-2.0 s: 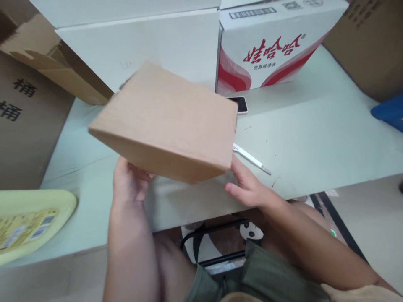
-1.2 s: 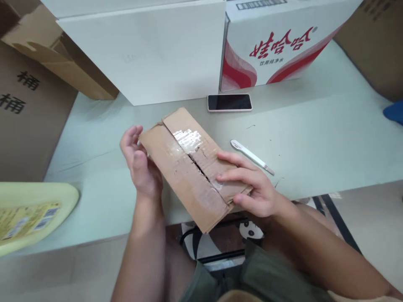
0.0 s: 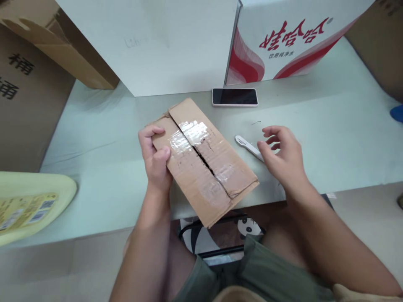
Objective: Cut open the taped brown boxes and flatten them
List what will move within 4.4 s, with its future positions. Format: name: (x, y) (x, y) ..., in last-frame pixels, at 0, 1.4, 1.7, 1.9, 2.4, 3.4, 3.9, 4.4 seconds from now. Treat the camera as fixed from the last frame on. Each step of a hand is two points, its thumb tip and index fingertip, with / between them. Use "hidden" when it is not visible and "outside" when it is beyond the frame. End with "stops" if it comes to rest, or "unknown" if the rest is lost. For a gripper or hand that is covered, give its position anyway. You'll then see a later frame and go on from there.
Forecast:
white utility knife: (251, 148) hidden (292, 218) (280, 226) (284, 221) (293, 216) (294, 215) hidden

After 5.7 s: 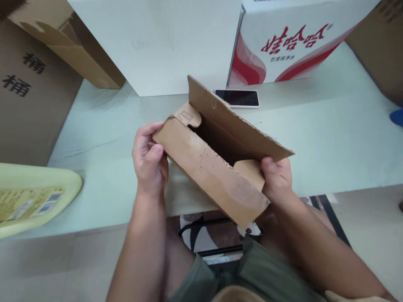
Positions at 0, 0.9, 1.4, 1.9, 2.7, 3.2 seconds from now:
small taped brown cardboard box: (217, 153) (210, 159) (179, 113) (206, 127) (218, 133) (203, 127)
left hand: (161, 148)/(159, 127) (141, 143)/(156, 150) (115, 132)/(128, 129) (144, 133)/(150, 133) (201, 160)/(167, 123) (166, 140)/(155, 129)
right hand: (265, 158)/(248, 144) (265, 159)/(241, 152) (232, 170)/(253, 136) (240, 161)/(271, 129) (248, 150)/(262, 127) (249, 156)/(260, 125)

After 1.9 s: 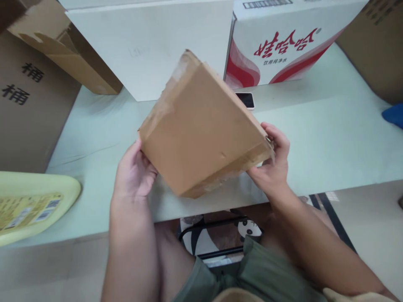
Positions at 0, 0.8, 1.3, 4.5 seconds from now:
small taped brown cardboard box: (201, 130) (218, 135) (205, 130) (230, 178)
left hand: (141, 138)/(147, 138) (198, 163)/(163, 128) (163, 144)/(151, 133) (191, 164)/(187, 155)
right hand: (236, 163)/(264, 131) (243, 152)/(256, 128) (245, 157)/(254, 127) (254, 134)/(249, 139)

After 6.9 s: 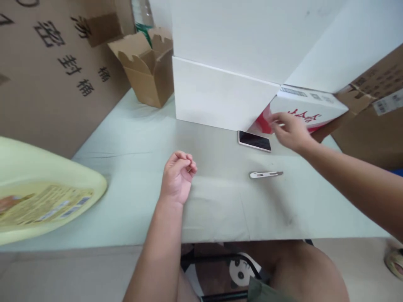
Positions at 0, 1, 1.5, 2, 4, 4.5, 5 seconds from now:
small taped brown cardboard box: (144, 57) (130, 101) (239, 192) (249, 190) (231, 186) (262, 186) (259, 187)
left hand: (194, 163)/(184, 161) (136, 167)/(130, 170) (159, 148)/(183, 144) (215, 143)/(209, 159) unknown
right hand: (273, 126)/(268, 123) (145, 102)/(151, 107) (309, 226)/(272, 172) (272, 220)/(282, 205) (284, 223)/(262, 189) (296, 209)/(280, 185) (283, 207)/(264, 188)

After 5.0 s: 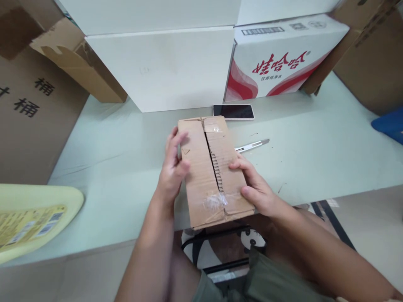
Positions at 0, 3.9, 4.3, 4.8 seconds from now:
small taped brown cardboard box: (213, 172) (216, 162) (197, 145) (197, 144)
white utility knife: (251, 146) (271, 162) (245, 174) (248, 182)
right hand: (238, 190)/(226, 170) (257, 164)/(258, 158) (238, 174)/(231, 159) (239, 182)/(236, 148)

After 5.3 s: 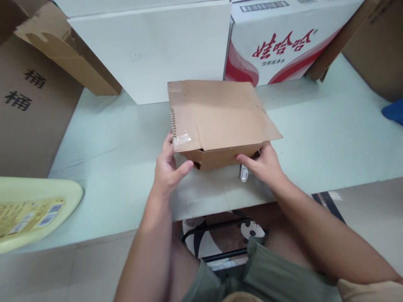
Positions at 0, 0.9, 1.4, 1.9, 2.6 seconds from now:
small taped brown cardboard box: (220, 122) (220, 122) (221, 125) (215, 136) (219, 139)
right hand: (232, 154)/(243, 141) (249, 142)/(256, 132) (258, 136)/(267, 139) (247, 146)/(247, 134) (249, 142)/(253, 128)

